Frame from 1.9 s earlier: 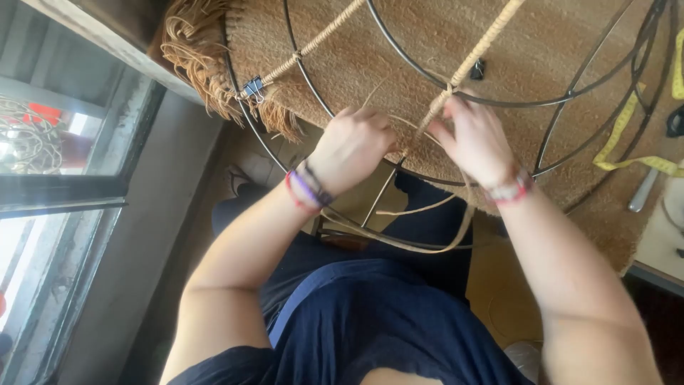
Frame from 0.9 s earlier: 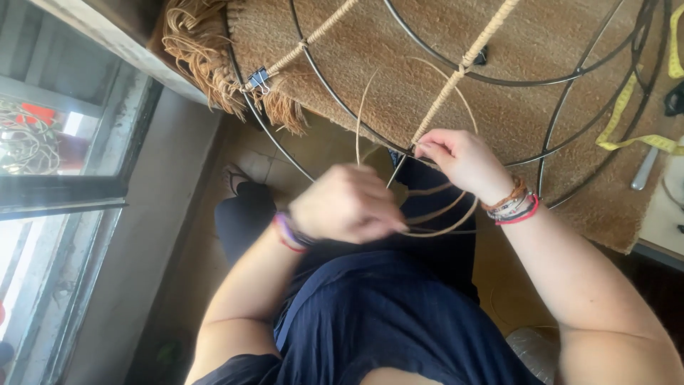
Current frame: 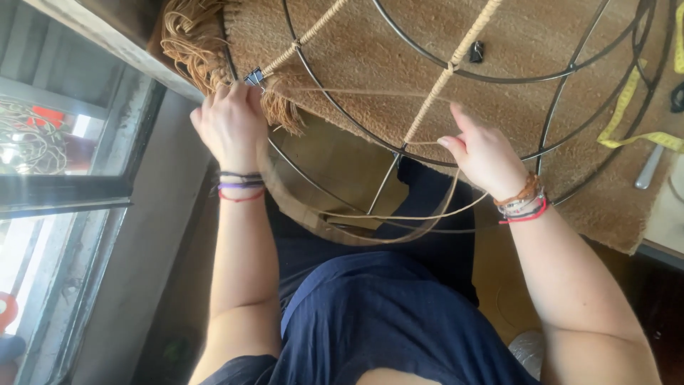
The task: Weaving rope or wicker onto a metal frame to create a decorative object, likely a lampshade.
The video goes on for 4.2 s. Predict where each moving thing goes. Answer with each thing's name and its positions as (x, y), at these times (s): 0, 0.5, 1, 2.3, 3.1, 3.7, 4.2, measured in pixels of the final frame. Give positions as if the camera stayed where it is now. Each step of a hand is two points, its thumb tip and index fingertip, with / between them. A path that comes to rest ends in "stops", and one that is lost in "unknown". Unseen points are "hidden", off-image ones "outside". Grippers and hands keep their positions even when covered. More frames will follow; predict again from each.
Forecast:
thin tan wicker strand: (395, 217) (408, 200) (410, 200) (395, 199) (432, 211) (430, 195) (415, 203)
left hand: (259, 87)/(248, 98) (404, 135)/(407, 120) (396, 161)/(391, 166) (308, 163)/(276, 109) (400, 135)/(407, 125) (401, 142)/(400, 147) (420, 192)/(409, 193)
right hand: (445, 139)/(452, 106) (425, 137)/(426, 149) (434, 143)/(429, 120) (444, 179)/(454, 191) (448, 163)/(449, 159) (416, 131)/(404, 123) (426, 183)/(414, 183)

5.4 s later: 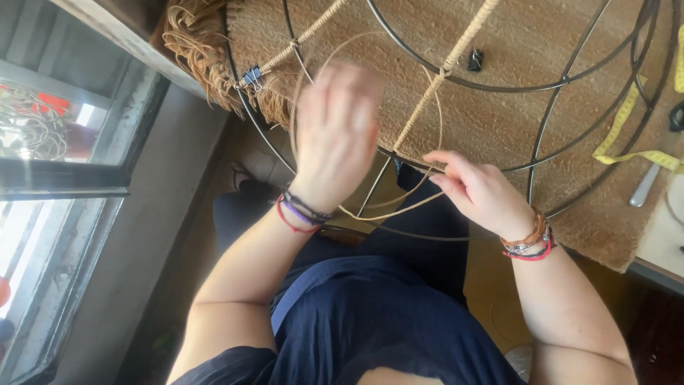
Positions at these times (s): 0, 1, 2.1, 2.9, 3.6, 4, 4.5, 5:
thin tan wicker strand: (401, 211) (397, 207) (409, 189) (362, 191) (398, 242) (389, 248) (390, 243) (395, 253)
left hand: (364, 110)/(372, 84) (396, 142)/(380, 142) (400, 215)/(407, 208) (277, 153)/(270, 165) (380, 149)/(381, 121) (363, 139)/(372, 150) (353, 153)/(346, 154) (300, 154)/(284, 151)
right hand: (438, 179)/(430, 159) (405, 156)/(418, 142) (486, 142)/(500, 105) (405, 167)/(394, 173) (405, 168)/(395, 178) (396, 165)/(389, 176) stops

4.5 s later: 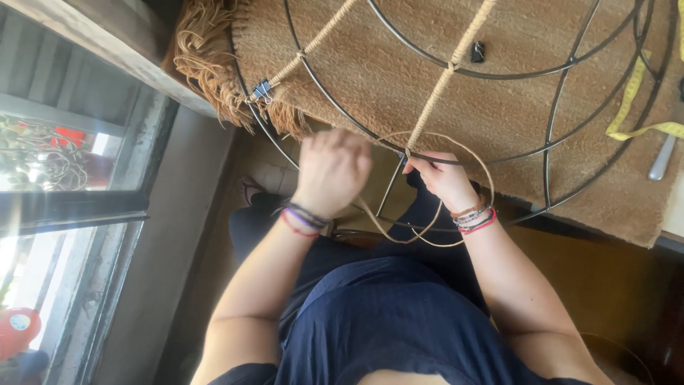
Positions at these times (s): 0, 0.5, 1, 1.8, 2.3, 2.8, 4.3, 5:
thin tan wicker strand: (411, 237) (417, 248) (401, 202) (427, 208) (414, 184) (449, 154) (378, 235) (402, 163)
left hand: (366, 153)/(359, 155) (314, 159)/(298, 159) (429, 146)/(428, 126) (402, 222)/(383, 235) (399, 175)/(406, 185) (389, 193)/(378, 188) (386, 165)/(371, 181) (404, 175)/(387, 194)
right hand: (413, 156)/(407, 169) (410, 157)/(406, 172) (436, 120)/(428, 137) (520, 139)/(484, 123) (403, 208)/(399, 209) (493, 168)/(462, 173) (426, 191)/(417, 187) (411, 155)/(406, 153)

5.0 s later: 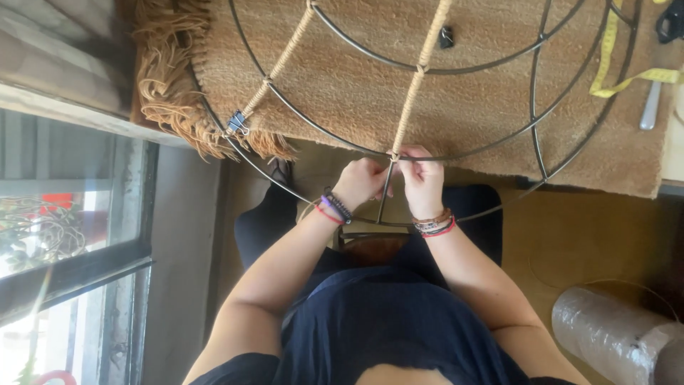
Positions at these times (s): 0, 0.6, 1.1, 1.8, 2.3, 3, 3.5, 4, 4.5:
thin tan wicker strand: (393, 160) (408, 215) (387, 195) (396, 240) (399, 228) (410, 180) (411, 197) (418, 218) (401, 214)
left hand: (398, 170)/(385, 193) (407, 176)/(409, 178) (367, 154)/(371, 157) (386, 142)/(380, 145) (412, 162)/(408, 187) (363, 152)/(359, 159) (378, 176)/(366, 173) (404, 181)/(390, 190) (365, 154)/(361, 157)
right hand: (401, 151)/(396, 150) (447, 222)/(458, 226) (431, 186)/(424, 172) (390, 154)/(383, 149) (411, 234)/(410, 231) (433, 180)/(427, 178) (420, 176)/(414, 176) (536, 215)/(561, 248) (423, 171)/(409, 159)

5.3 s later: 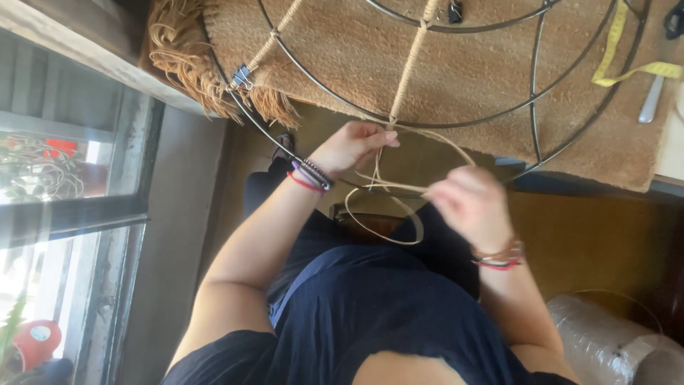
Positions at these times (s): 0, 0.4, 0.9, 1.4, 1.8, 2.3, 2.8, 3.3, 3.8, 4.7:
thin tan wicker strand: (395, 186) (403, 170) (379, 191) (379, 190) (394, 185) (381, 178) (375, 183) (375, 180) (371, 176) (373, 160)
left hand: (394, 135)/(393, 147) (389, 136)/(389, 154) (392, 139)/(399, 150) (375, 142)/(383, 157) (375, 139)/(379, 153) (357, 128)/(362, 138) (383, 150)/(384, 154) (364, 127)/(362, 132) (364, 129)/(346, 143) (370, 126)/(360, 139)
right hand: (428, 190)/(434, 194) (471, 169)/(491, 190) (403, 180)/(402, 157) (378, 188)/(389, 193) (418, 168)/(423, 166) (399, 163)/(396, 157) (387, 141)/(384, 143) (394, 146)/(392, 133) (367, 185)/(382, 183) (411, 185)/(398, 172)

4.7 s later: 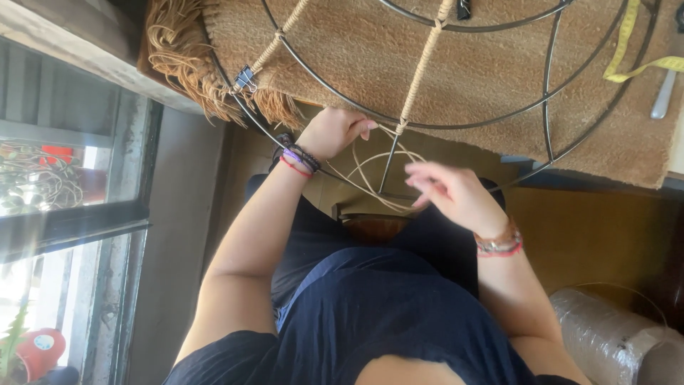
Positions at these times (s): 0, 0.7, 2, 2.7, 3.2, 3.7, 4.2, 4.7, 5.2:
thin tan wicker strand: (379, 158) (364, 175) (401, 188) (382, 182) (400, 171) (365, 201) (387, 199) (379, 180) (403, 156)
left hand: (376, 123)/(365, 137) (317, 103)/(310, 102) (391, 116)/(417, 144) (398, 141)/(400, 157) (385, 142)/(396, 153) (356, 127)/(353, 132) (392, 129)/(380, 135) (297, 93)/(277, 111) (411, 183)/(396, 173)
right hand: (420, 183)/(406, 170) (401, 137)/(400, 133) (407, 200)/(401, 201) (389, 194)/(392, 189) (421, 193)/(432, 197) (423, 156)/(409, 157) (403, 135)/(399, 140) (405, 137)/(404, 145) (412, 138)/(408, 138)

